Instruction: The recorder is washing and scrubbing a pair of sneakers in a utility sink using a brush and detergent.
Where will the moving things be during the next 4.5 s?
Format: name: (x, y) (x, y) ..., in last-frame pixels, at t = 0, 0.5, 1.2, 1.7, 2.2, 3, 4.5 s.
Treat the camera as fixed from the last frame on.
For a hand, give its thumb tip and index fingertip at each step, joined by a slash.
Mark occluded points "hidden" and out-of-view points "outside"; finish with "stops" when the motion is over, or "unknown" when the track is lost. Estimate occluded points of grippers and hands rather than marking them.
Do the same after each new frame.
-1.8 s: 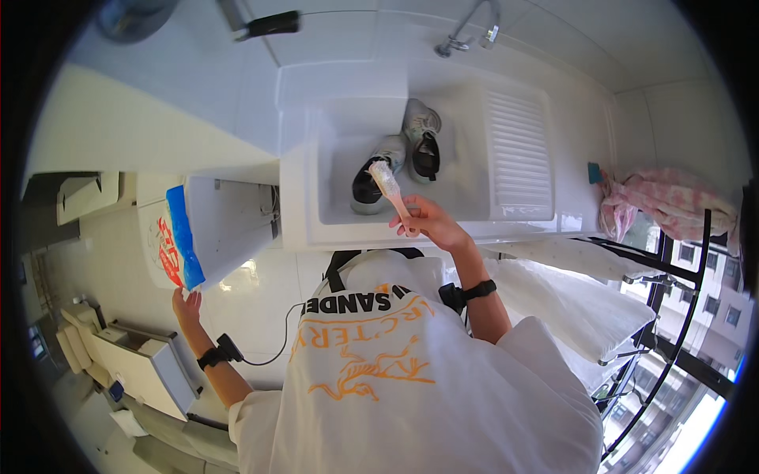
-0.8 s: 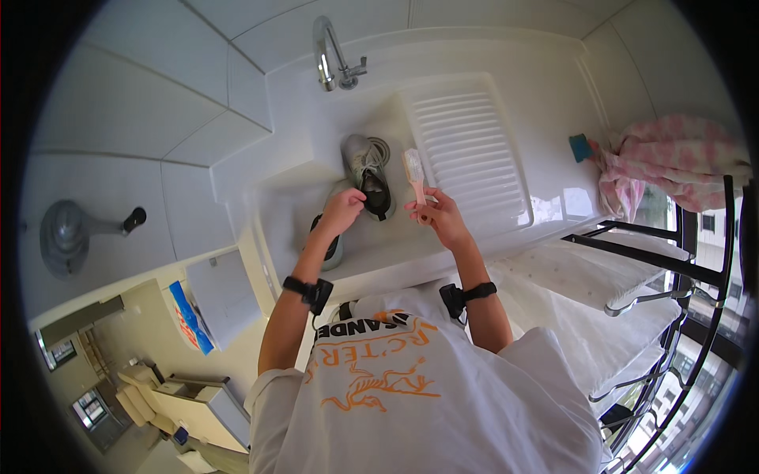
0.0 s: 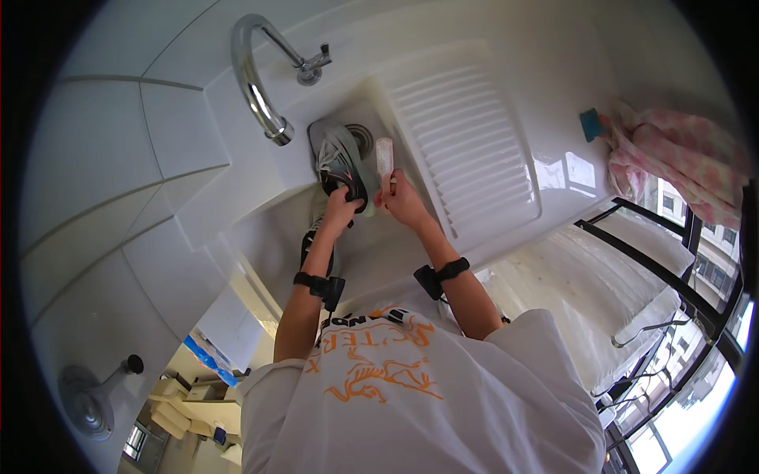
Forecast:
pink scrub brush: (385, 165) (385, 150) (343, 22) (340, 32) (333, 142) (319, 65) (450, 174)
gray and black sneaker with pale blue sole: (343, 168) (326, 168) (285, 155) (293, 150) (290, 156) (303, 172) (410, 138)
left hand: (362, 200)/(358, 197) (343, 210)/(336, 203) (297, 201)/(296, 190) (305, 190)/(307, 170) (309, 192)/(301, 195) (319, 212)/(314, 210) (427, 151)/(421, 146)
right hand: (384, 186)/(386, 179) (384, 183)/(379, 169) (333, 51)/(337, 48) (337, 61)/(341, 57) (352, 163)/(360, 161) (339, 82)/(347, 75) (451, 209)/(459, 178)

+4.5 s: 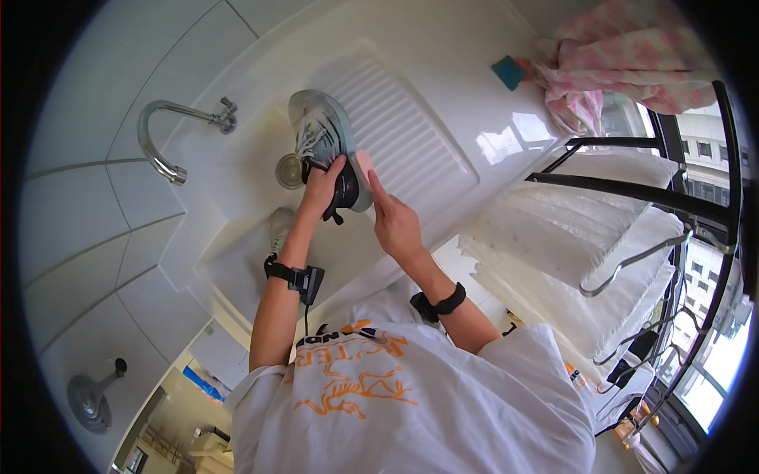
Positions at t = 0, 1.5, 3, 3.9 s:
pink scrub brush: (366, 168) (347, 131) (249, 75) (364, 127)
gray and black sneaker with pale blue sole: (328, 148) (322, 148) (235, 171) (220, 156)
left hand: (344, 154)/(343, 152) (341, 150)/(341, 150) (255, 199)/(248, 189) (236, 186)/(229, 184)
right hand: (379, 201)/(374, 169) (363, 154)/(352, 125) (255, 101)/(252, 97) (366, 155)/(356, 148)

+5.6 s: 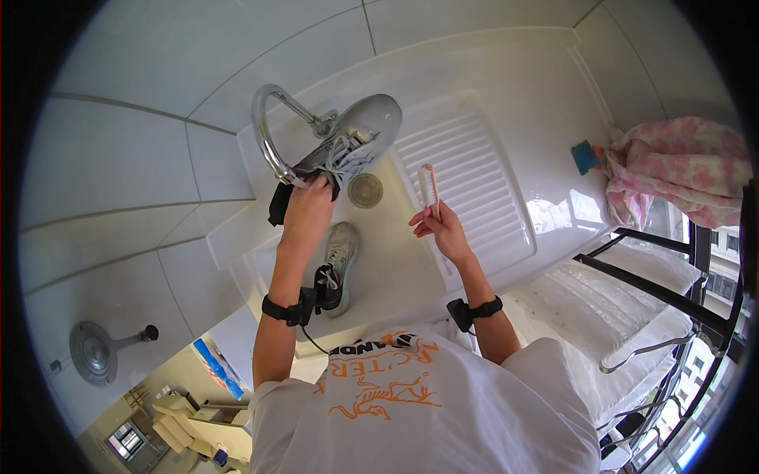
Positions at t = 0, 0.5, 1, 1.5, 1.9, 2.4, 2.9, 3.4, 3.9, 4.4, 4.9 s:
pink scrub brush: (431, 191) (446, 188) (422, 166) (344, 97) (344, 82) (460, 148) (479, 221) (480, 218) (493, 206) (476, 212) (479, 248)
gray and black sneaker with pale blue sole: (344, 152) (369, 166) (307, 208) (305, 211) (314, 212) (376, 194) (433, 187) (458, 193) (468, 190) (449, 193) (452, 199)
left hand: (339, 191)/(329, 189) (346, 198)/(349, 191) (300, 239)/(292, 246) (296, 228)/(298, 223) (303, 222)/(304, 225) (363, 198)/(365, 202) (427, 177)/(416, 185) (464, 186)/(458, 195) (478, 182)/(464, 201) (453, 190)/(453, 202) (465, 197)/(455, 201)
right hand: (427, 217)/(427, 216) (434, 216)/(435, 212) (411, 194)/(410, 193) (345, 125)/(344, 122) (336, 111)/(334, 106) (447, 173)/(441, 161) (482, 248)/(489, 225) (481, 245)/(483, 228) (492, 236)/(494, 222) (476, 234)/(482, 221) (485, 273)/(483, 260)

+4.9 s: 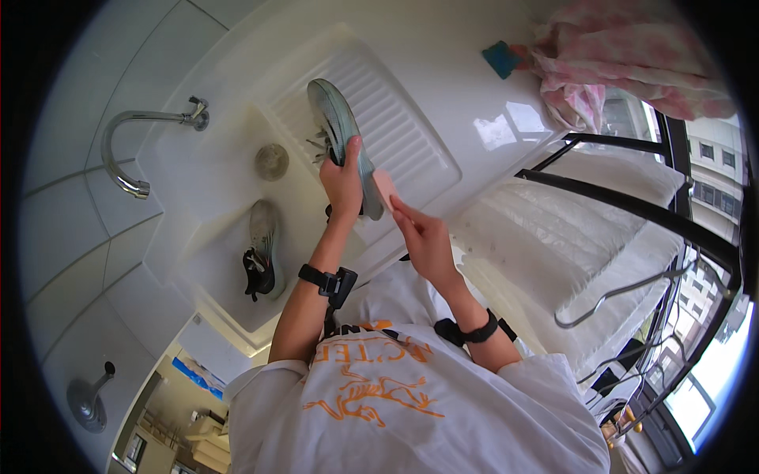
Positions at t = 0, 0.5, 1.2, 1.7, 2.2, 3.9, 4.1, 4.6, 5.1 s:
pink scrub brush: (385, 190) (388, 184) (367, 152) (360, 148) (355, 150) (350, 122) (350, 132) (355, 158) (348, 142)
gray and black sneaker with pale blue sole: (344, 145) (345, 147) (343, 150) (340, 152) (337, 153) (344, 152) (343, 151) (339, 155) (327, 151)
left hand: (354, 138)/(350, 145) (352, 133)/(353, 144) (350, 140)/(348, 145) (338, 146)/(341, 146) (333, 148)/(337, 150) (343, 145)/(353, 148) (338, 145)/(349, 145) (323, 150)/(338, 154) (316, 152)/(308, 155)
right hand: (399, 216)/(396, 202) (399, 203)/(396, 189) (381, 164)/(373, 159) (374, 171)/(370, 159) (371, 172)/(365, 157) (366, 148)/(362, 132) (367, 156)/(362, 141) (370, 178)/(364, 162) (365, 170)/(361, 146)

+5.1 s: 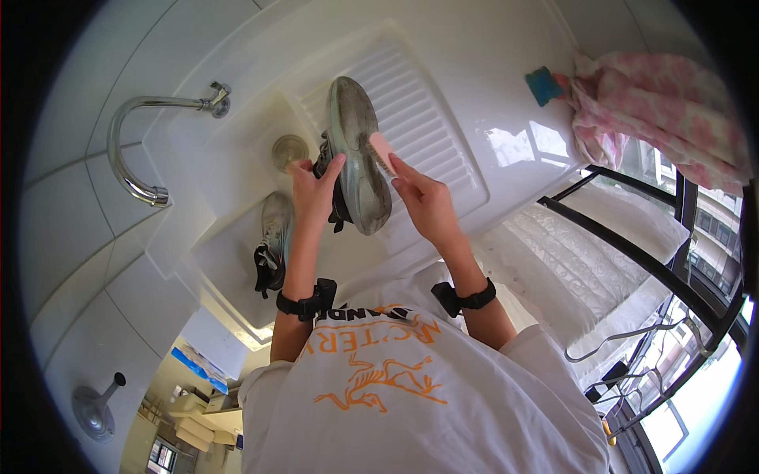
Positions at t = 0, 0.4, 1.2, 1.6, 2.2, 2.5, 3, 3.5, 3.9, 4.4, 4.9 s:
pink scrub brush: (383, 152) (386, 150) (364, 134) (359, 105) (367, 137) (360, 108) (374, 135) (371, 98) (363, 106) (369, 113) (361, 99)
gray and black sneaker with pale blue sole: (357, 155) (353, 159) (357, 170) (359, 166) (355, 166) (357, 166) (359, 164) (361, 160) (367, 161) (378, 159) (375, 159)
left hand: (348, 157)/(335, 155) (355, 159)/(323, 130) (356, 163)/(340, 158) (358, 161)/(342, 152) (357, 158)/(337, 149) (356, 156)/(339, 148) (357, 155)/(336, 143) (360, 151)/(339, 140) (364, 149)/(343, 142) (375, 149)/(352, 143) (371, 149)/(351, 144)
right hand: (398, 183)/(397, 158) (398, 179)/(396, 155) (379, 156)/(369, 143) (369, 120)/(361, 109) (380, 160)/(371, 145) (369, 126)/(363, 116) (382, 154)/(379, 145) (381, 111)/(376, 102) (374, 121)/(364, 111) (382, 128)/(376, 114) (371, 111)/(368, 101)

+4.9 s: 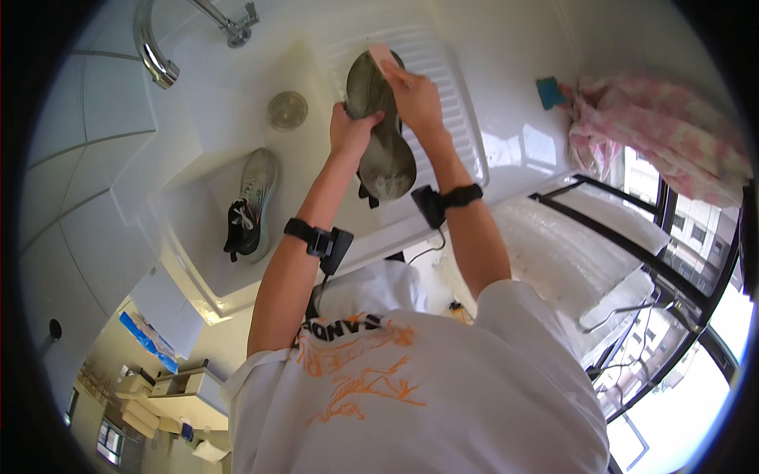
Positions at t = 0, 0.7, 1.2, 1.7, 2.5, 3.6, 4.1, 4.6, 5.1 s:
pink scrub brush: (384, 62) (400, 96) (402, 93) (402, 75) (407, 97) (388, 82) (387, 81) (400, 83) (378, 104)
right hand: (392, 75)/(389, 66) (404, 113)/(404, 101) (410, 109)/(410, 98) (411, 92)/(409, 81) (415, 118)/(414, 107) (403, 102)/(394, 86) (402, 104)/(393, 91) (406, 104)/(401, 88) (394, 127)/(387, 109)

